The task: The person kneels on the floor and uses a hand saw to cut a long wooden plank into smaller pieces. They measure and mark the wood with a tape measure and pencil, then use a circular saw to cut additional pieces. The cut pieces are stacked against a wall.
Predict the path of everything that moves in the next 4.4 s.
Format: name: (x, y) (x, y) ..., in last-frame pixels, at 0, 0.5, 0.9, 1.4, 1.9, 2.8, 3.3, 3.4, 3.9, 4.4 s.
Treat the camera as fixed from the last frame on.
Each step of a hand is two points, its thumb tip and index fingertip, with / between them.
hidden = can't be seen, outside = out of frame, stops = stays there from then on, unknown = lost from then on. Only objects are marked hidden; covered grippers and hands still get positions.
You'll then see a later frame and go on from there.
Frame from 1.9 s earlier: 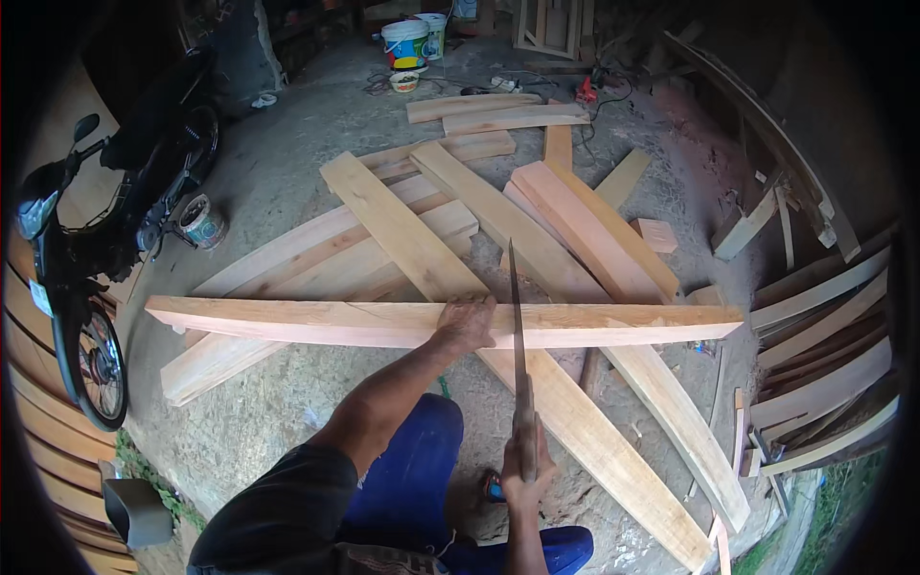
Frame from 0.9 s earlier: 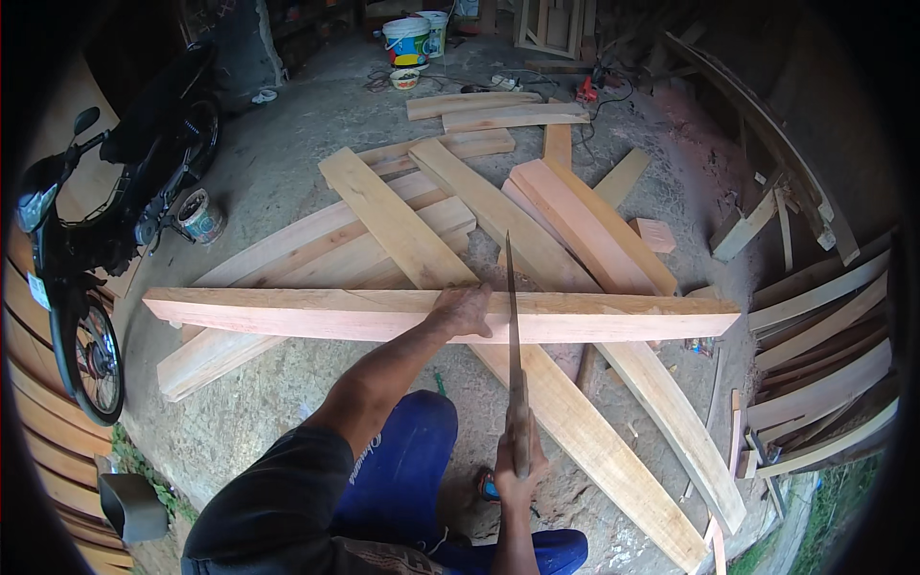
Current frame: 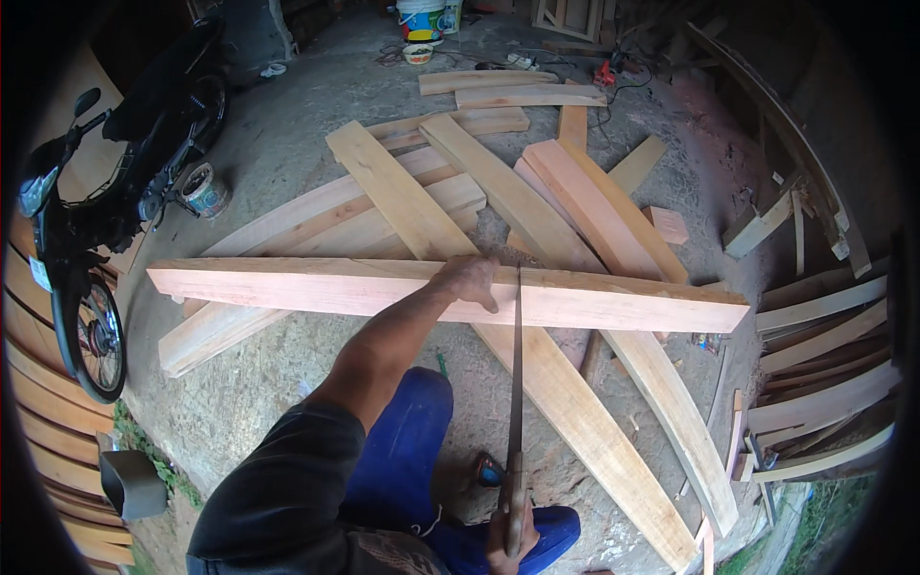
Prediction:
hand saw with wooden handle: (516, 420) (515, 387) (527, 287) (529, 293) (530, 284) (516, 408) (516, 422) (521, 350) (517, 384) (515, 421)
right hand: (499, 498)/(519, 470) (500, 465)/(523, 436) (514, 363)/(531, 337) (515, 354)/(536, 328) (518, 351)/(534, 327) (502, 483)/(525, 457) (501, 505)/(519, 481) (510, 424)/(528, 399) (507, 452)/(528, 426) (504, 496)/(525, 470)

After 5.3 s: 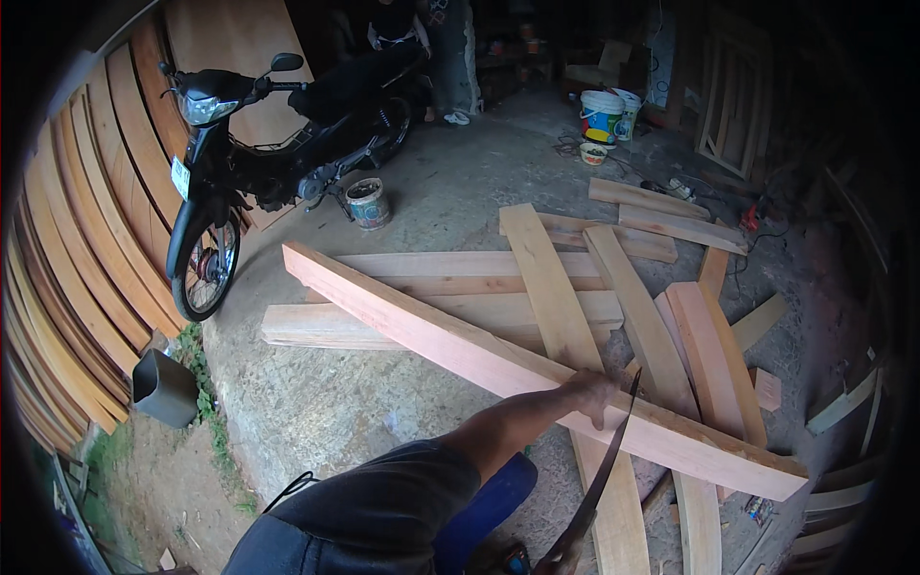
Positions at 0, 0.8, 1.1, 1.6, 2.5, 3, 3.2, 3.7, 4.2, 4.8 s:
hand saw with wooden handle: (601, 479) (616, 454) (586, 505) (592, 479) (626, 425) (618, 440) (622, 430) (650, 570) (673, 558) (675, 542)
long pinkish wooden plank: (510, 371) (514, 382) (512, 373) (544, 389) (561, 399) (554, 399) (549, 398) (539, 400) (522, 389) (532, 395)
left hand: (592, 427)/(605, 393) (594, 433)/(611, 402) (592, 429)/(604, 397) (588, 425)/(599, 392) (593, 434)/(603, 400) (589, 434)/(600, 400) (591, 436)/(603, 403) (587, 437)/(602, 407) (575, 434)/(616, 409) (583, 438)/(616, 413)
right hand: (578, 520)/(590, 506) (597, 492)/(604, 484) (572, 537)/(587, 524) (555, 542)/(578, 527) (590, 483)/(617, 466) (574, 510)/(599, 493) (591, 481)/(618, 464) outside (631, 565)/(650, 557) (614, 550)/(628, 540)

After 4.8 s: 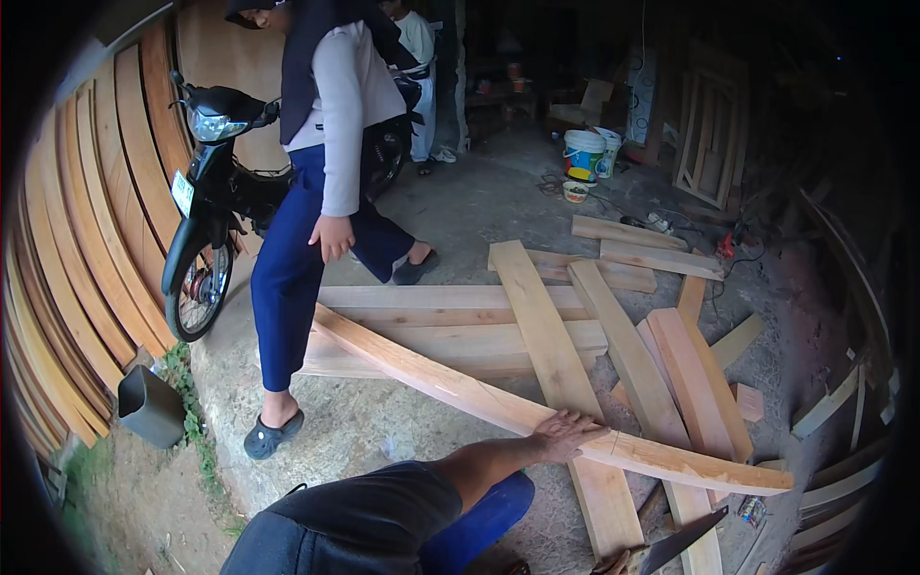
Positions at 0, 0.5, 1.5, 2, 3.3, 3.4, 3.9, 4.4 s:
long pinkish wooden plank: (526, 417) (525, 417) (524, 418) (530, 449) (556, 438) (557, 437) (564, 439) (566, 439)
left hand: (576, 455)/(607, 429) (573, 453)/(603, 427) (481, 423)/(500, 396) (492, 450)/(512, 427) (561, 435)/(559, 403) stops

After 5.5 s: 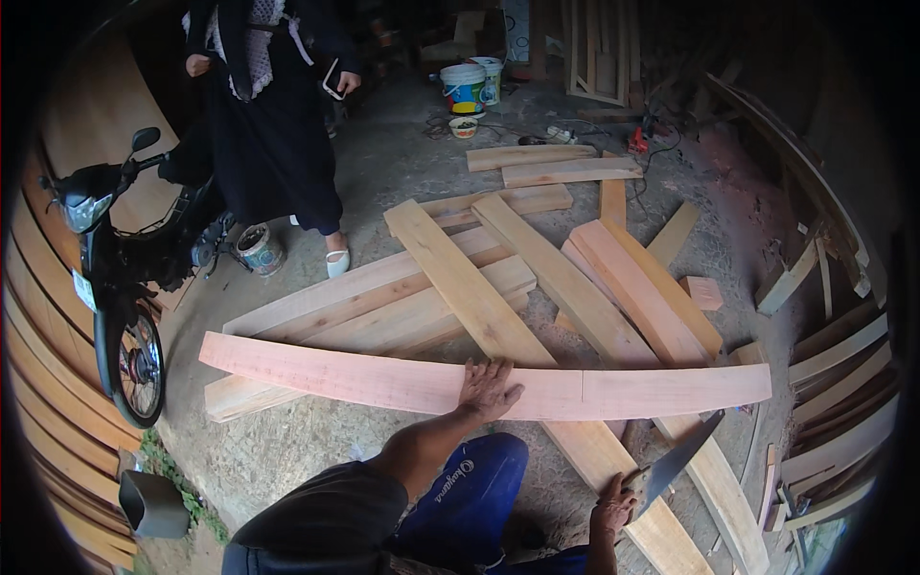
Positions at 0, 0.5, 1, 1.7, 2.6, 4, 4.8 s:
hand saw with wooden handle: (667, 469) (668, 461) (665, 464) (664, 458) (678, 459) (681, 453) (665, 466)
long pinkish wooden plank: (499, 394) (492, 395) (567, 389) (570, 382) (496, 397) (499, 392) (547, 390)
left hand: (519, 389)/(507, 359) (519, 388)/(505, 359) (505, 381)/(494, 354) (501, 376)/(489, 351) (522, 388)/(508, 362) (522, 389)/(507, 361) (507, 382)/(496, 356)
right hand: (608, 504)/(623, 474) (602, 494)/(621, 470) (602, 487)/(614, 468) (600, 483)/(612, 463) (604, 498)/(623, 471) (605, 492)/(623, 469) (599, 490)/(613, 471)

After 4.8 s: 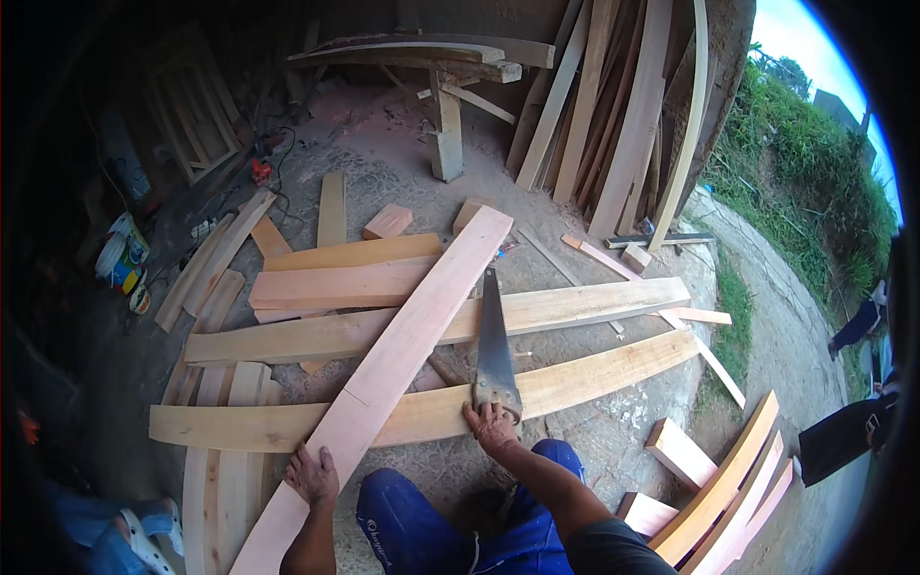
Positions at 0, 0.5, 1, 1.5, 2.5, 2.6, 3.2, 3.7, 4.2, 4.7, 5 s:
hand saw with wooden handle: (494, 354) (492, 353) (492, 352) (491, 353) (494, 348) (493, 348) (498, 349) (496, 349) (495, 344) (542, 345) (476, 363)
long pinkish wooden plank: (352, 423) (347, 421) (347, 420) (344, 431) (328, 437) (322, 437) (308, 423) (308, 433) (321, 447) (308, 449) (306, 446)
left hand: (323, 451)/(298, 445) (320, 451)/(296, 445) (320, 451)/(295, 444) (322, 451)/(295, 443) (336, 480)/(316, 432) (328, 477)/(310, 427) (315, 445)/(284, 425) (317, 456)/(295, 437) (354, 436)/(319, 415) (339, 401)/(316, 405) (335, 392)/(311, 390)
right hand: (478, 423)/(466, 403) (475, 423)/(463, 403) (474, 423)/(463, 403) (475, 422)/(464, 402) (482, 418)/(468, 399) (481, 418)/(467, 399) (485, 421)/(471, 401) (488, 415)/(470, 395) (489, 417)/(471, 397) (538, 389)/(562, 364) (515, 445)/(529, 410)

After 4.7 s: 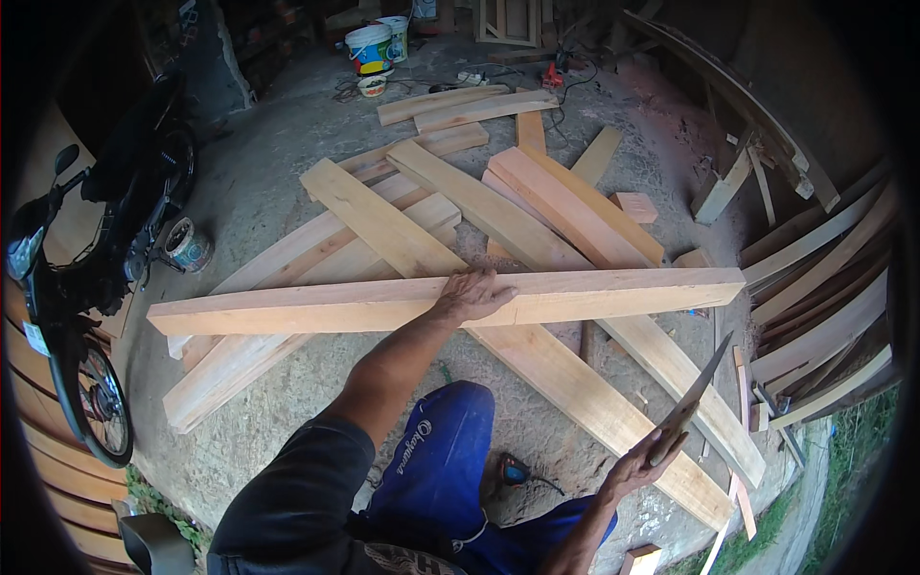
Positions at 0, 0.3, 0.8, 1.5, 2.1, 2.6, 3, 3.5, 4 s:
hand saw with wooden handle: (689, 405) (653, 370) (538, 335) (541, 395) (540, 400) (535, 411) (534, 317) (527, 286) (530, 286)
left hand: (514, 293)/(487, 279) (518, 284)/(494, 265) (516, 282)/(497, 260) (520, 284)/(499, 265) (512, 297)/(503, 260) (496, 310)/(488, 272) stops
right hand: (656, 432)/(682, 433) (617, 454)/(642, 440) (535, 404)/(563, 382) (533, 477)/(562, 452) (534, 477)/(559, 451) (526, 493)/(552, 465) (528, 384)/(548, 362) (525, 350)/(548, 326) (526, 347)/(548, 323)

